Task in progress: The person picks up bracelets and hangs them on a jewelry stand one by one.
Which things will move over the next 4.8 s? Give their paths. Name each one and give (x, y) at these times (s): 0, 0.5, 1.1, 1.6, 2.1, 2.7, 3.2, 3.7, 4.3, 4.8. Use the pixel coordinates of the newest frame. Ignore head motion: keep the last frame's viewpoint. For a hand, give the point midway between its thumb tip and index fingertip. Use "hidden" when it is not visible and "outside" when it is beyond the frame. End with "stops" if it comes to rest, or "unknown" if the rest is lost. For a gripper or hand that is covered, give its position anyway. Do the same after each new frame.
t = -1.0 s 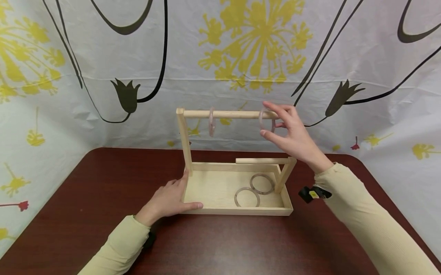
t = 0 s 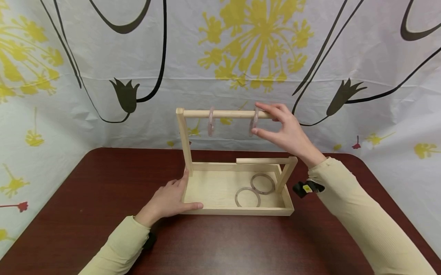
translucent pink bangle bracelet: (254, 121) (251, 120) (244, 121) (235, 121) (230, 121) stops
right hand: (259, 117) (255, 117) (247, 117) (238, 117) (233, 118) (248, 116) (268, 129) (279, 148) (277, 171) (268, 187)

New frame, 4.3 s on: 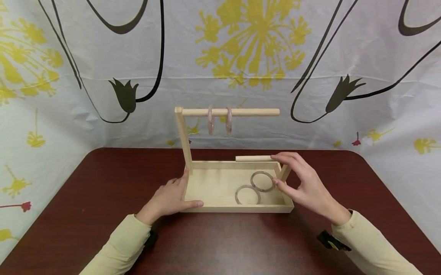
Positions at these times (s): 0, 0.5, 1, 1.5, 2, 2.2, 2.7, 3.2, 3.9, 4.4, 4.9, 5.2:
translucent pink bangle bracelet: (247, 196) (247, 196) (247, 196) (247, 195) (236, 194) (231, 193) (222, 194) (215, 193) (213, 193) (213, 192) (211, 189) (211, 188)
right hand: (276, 169) (267, 185) (259, 194) (254, 195) (242, 193) (235, 192) (225, 190) (217, 190) (213, 192) (212, 191) (210, 186) (211, 187)

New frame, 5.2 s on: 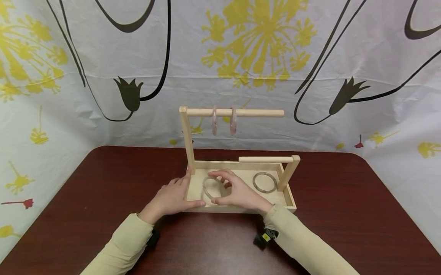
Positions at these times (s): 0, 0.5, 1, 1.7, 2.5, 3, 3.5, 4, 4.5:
translucent pink bangle bracelet: (214, 188) (220, 188) (229, 186) (251, 177) (270, 160) (280, 142) (287, 128) (282, 119) (273, 118)
right hand: (214, 188) (221, 188) (230, 186) (252, 177) (273, 159) (284, 141) (292, 127) (286, 117) (276, 116)

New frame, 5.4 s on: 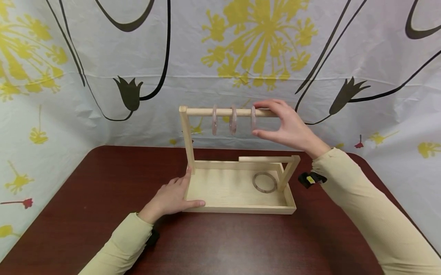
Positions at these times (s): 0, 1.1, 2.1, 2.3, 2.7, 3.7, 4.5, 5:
right hand: (258, 119) (254, 119) (273, 116) (277, 120) (290, 133) (281, 172) (260, 193) (257, 198)

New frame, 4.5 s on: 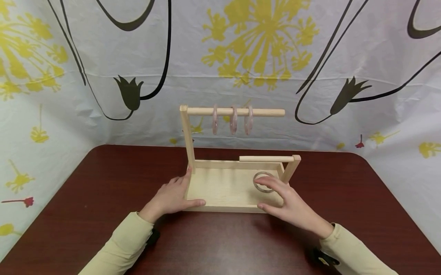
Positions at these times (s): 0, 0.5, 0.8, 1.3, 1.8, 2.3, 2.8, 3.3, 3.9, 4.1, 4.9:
translucent pink bangle bracelet: (265, 182) (265, 182) (264, 182) (255, 186) (235, 186) (229, 189) (229, 188) (227, 189) (225, 190) (223, 190) (220, 188)
right hand: (261, 193) (257, 198) (254, 199) (241, 200) (221, 201) (219, 193) (228, 187) (226, 188) (226, 190) (224, 190) (220, 187)

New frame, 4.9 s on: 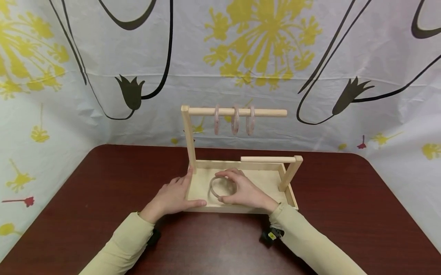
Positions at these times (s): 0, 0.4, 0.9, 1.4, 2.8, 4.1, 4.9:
translucent pink bangle bracelet: (221, 188) (221, 187) (220, 183) (229, 181) (288, 142) (274, 118) (266, 121)
right hand: (221, 188) (220, 188) (220, 184) (228, 181) (292, 142) (277, 113) (270, 115)

